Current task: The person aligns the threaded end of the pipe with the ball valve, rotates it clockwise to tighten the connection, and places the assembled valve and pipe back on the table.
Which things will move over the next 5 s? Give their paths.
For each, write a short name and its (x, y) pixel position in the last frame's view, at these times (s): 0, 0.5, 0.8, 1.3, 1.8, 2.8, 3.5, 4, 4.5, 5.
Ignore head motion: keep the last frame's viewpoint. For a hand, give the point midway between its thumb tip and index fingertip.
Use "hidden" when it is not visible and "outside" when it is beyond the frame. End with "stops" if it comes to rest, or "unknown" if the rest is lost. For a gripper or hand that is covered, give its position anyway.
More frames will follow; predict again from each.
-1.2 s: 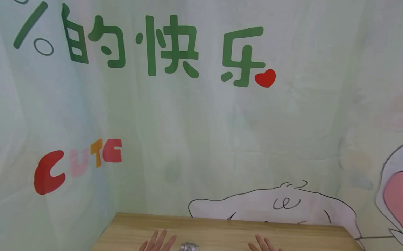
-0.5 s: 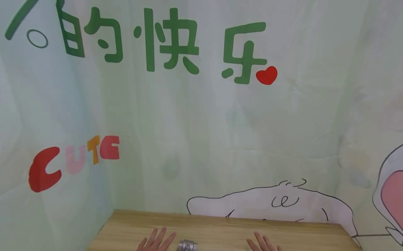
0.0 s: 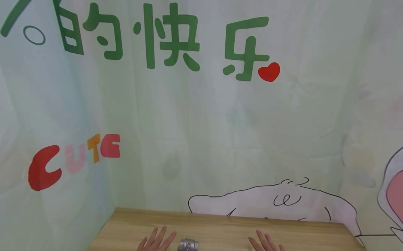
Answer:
left hand: (172, 244) (173, 245) (176, 244) (171, 236) (170, 229) (172, 234) (175, 240) (179, 244) (180, 244) (183, 244)
right hand: (238, 247) (240, 243) (241, 241) (236, 237) (233, 234) (223, 244) outside outside outside outside

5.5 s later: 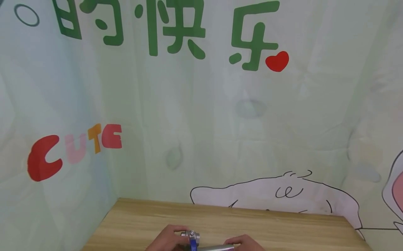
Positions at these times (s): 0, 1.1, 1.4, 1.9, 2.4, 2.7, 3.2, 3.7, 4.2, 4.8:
threaded steel pipe: (217, 248) (220, 235) (219, 237) (220, 239) stops
right hand: (217, 248) (225, 231) (224, 233) (224, 236) (225, 238) stops

